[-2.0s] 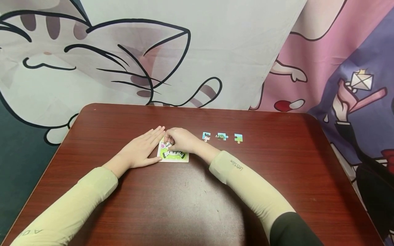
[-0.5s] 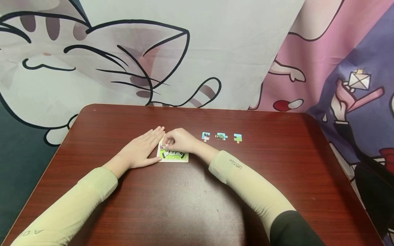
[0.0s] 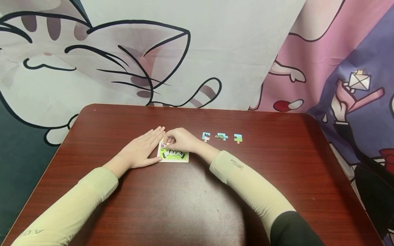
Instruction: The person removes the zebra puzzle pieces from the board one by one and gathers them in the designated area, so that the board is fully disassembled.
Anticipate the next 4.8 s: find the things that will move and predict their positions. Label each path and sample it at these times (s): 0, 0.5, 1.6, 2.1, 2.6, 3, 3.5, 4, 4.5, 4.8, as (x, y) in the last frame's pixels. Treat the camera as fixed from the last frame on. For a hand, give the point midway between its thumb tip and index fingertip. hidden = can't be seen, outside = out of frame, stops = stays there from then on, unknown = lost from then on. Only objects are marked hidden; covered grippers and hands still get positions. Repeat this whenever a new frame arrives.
puzzle piece with pink patch: (164, 146) (171, 138) (203, 145) (205, 148) stops
right hand: (165, 146) (171, 139) (204, 146) (207, 149) (206, 146) (202, 144) (192, 144) (180, 144) (177, 145) (174, 145)

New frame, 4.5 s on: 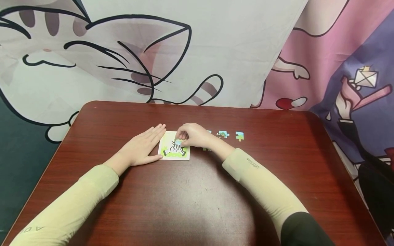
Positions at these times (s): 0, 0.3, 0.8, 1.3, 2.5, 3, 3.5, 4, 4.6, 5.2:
zebra-striped puzzle piece: (175, 146) (175, 146) (175, 145) (175, 145) (175, 145) (176, 145) (175, 145) (176, 145) (177, 143) (191, 140)
right hand: (177, 143) (175, 143) (174, 144) (174, 144) (174, 144) (175, 143) (175, 144) (174, 141) (175, 137) (191, 132)

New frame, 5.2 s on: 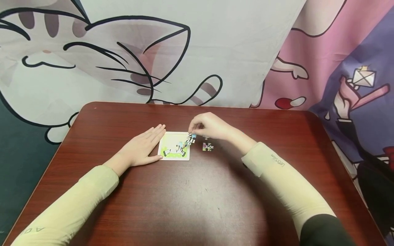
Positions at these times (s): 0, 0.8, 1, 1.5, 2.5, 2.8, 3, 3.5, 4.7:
zebra-striped puzzle piece: (190, 140) (216, 144) (221, 146) (225, 147) (224, 147) (223, 147) (223, 147) (224, 148) hidden
right hand: (190, 133) (216, 139) (221, 141) (224, 142) (223, 143) (222, 143) (222, 143) (217, 140) (187, 143)

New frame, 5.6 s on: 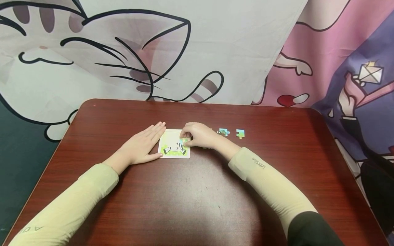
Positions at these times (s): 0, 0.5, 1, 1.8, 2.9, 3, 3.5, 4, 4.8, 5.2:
blue and green puzzle piece with zebra tail: (183, 143) (184, 143) (183, 143) (183, 142) (183, 143) (183, 143) (183, 143) (187, 140) (218, 136) (232, 141)
right hand: (182, 142) (181, 143) (181, 143) (181, 143) (181, 142) (181, 142) (182, 142) (186, 138) (218, 135) (233, 139)

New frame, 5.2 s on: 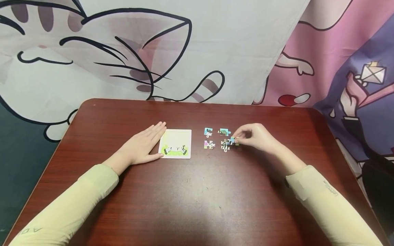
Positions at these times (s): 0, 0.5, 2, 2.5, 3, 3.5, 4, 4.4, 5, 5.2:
blue and green puzzle piece with zebra tail: (233, 141) (240, 146) (243, 147) stops
right hand: (234, 139) (240, 145) (244, 145) (240, 141) (226, 140) (209, 140) (191, 141) (178, 144) (169, 148) (168, 148)

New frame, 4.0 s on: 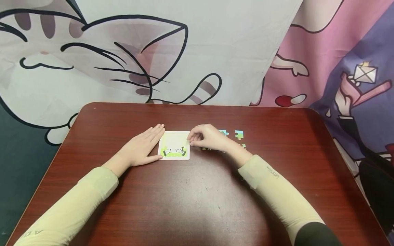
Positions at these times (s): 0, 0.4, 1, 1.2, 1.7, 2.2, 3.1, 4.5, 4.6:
right hand: (189, 143) (177, 145) (168, 150) (167, 149) (164, 150) stops

